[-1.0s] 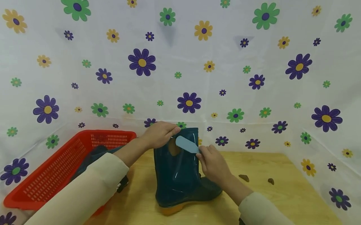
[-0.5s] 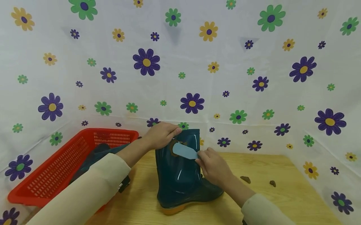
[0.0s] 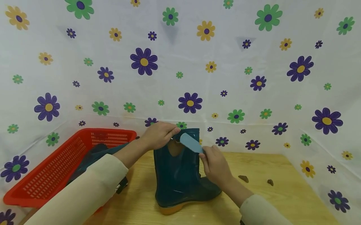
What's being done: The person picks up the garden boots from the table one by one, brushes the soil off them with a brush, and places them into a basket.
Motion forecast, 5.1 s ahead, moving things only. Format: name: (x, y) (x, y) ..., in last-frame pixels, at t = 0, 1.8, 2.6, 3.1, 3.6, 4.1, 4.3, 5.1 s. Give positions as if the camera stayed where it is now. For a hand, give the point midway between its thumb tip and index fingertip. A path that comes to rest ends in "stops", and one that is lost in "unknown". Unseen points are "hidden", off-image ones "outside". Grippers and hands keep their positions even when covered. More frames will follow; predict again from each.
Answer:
light blue scrub brush: (192, 144) hidden (190, 146) (189, 149) (186, 151) (182, 155) (184, 154) (193, 159)

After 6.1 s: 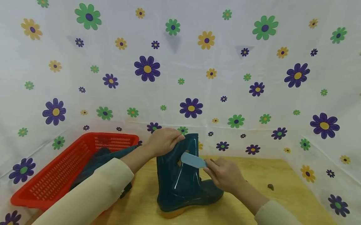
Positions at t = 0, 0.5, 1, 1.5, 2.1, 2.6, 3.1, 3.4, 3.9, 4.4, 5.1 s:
dark teal rubber boot: (180, 179) (181, 180) (180, 174) (179, 156) (175, 150) (184, 162) (183, 198) (183, 198) (183, 195) (173, 180) (176, 189)
light blue scrub brush: (195, 161) (190, 170) (195, 168) (216, 148) (215, 148) (221, 144) (221, 148) (218, 151) (222, 153) (222, 153) (216, 159)
left hand: (177, 138) (175, 137) (173, 132) (171, 127) (166, 126) (176, 147) (176, 157) (179, 164) (178, 162) (171, 143) (167, 154)
right hand: (197, 162) (194, 168) (199, 167) (215, 154) (216, 155) (220, 151) (220, 154) (218, 158) (220, 160) (220, 160) (215, 164)

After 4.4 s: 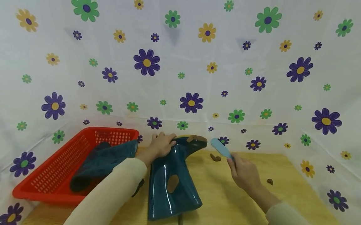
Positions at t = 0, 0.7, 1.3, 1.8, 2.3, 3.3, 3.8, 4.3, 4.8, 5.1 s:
dark teal rubber boot: (173, 175) (176, 183) stops
light blue scrub brush: (222, 149) (216, 155) (195, 153) (196, 150) (199, 150) (205, 151) (207, 151) (206, 151) (201, 150) (205, 152)
left hand: (171, 138) (167, 149) (166, 153) stops
right hand: (220, 156) (214, 160) (196, 155) (196, 153) (198, 156) (201, 156) (203, 156) (202, 158) stops

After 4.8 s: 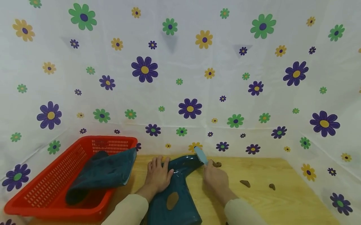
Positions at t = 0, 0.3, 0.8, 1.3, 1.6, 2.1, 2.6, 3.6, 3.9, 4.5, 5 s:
light blue scrub brush: (201, 156) (205, 157) (208, 158) (208, 158) (209, 158) (212, 159) (219, 160) (193, 179) (183, 185) (180, 191) (178, 196)
right hand: (201, 163) (203, 165) (205, 165) (206, 164) (206, 164) (210, 167) (216, 168) (195, 178) (187, 183) (184, 188) (183, 190)

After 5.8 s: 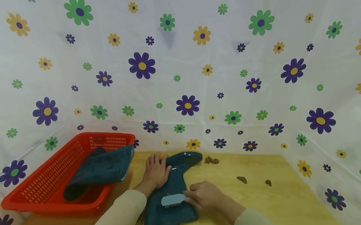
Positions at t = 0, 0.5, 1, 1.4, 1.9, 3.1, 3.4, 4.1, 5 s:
light blue scrub brush: (175, 199) (176, 192) (179, 186) (171, 201) (174, 194) (173, 200) (177, 189) (174, 192) (171, 208)
right hand: (179, 189) (179, 187) (180, 183) (176, 192) (177, 190) (178, 190) (178, 185) (176, 189) (175, 198)

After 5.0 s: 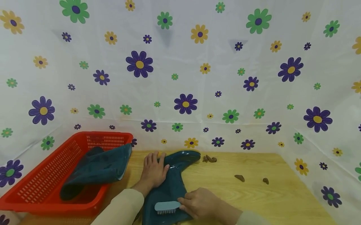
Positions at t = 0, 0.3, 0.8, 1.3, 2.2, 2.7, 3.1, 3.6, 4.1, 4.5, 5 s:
dark teal rubber boot: (171, 184) (171, 184) (170, 184) (171, 186) (170, 185) (170, 186) (170, 186) (168, 185) (167, 184) (166, 182) (164, 179)
light blue scrub brush: (169, 206) (171, 192) (166, 208) (171, 201) (184, 205) (204, 185) (216, 171) (224, 166) (226, 165) stops
left hand: (162, 156) (162, 156) (162, 156) (163, 156) (163, 156) (163, 156) (182, 173) (190, 207) (187, 195) (180, 181) (174, 172)
right hand: (173, 197) (174, 187) (172, 200) (177, 196) (188, 197) (206, 181) (216, 172) (223, 169) (224, 168) stops

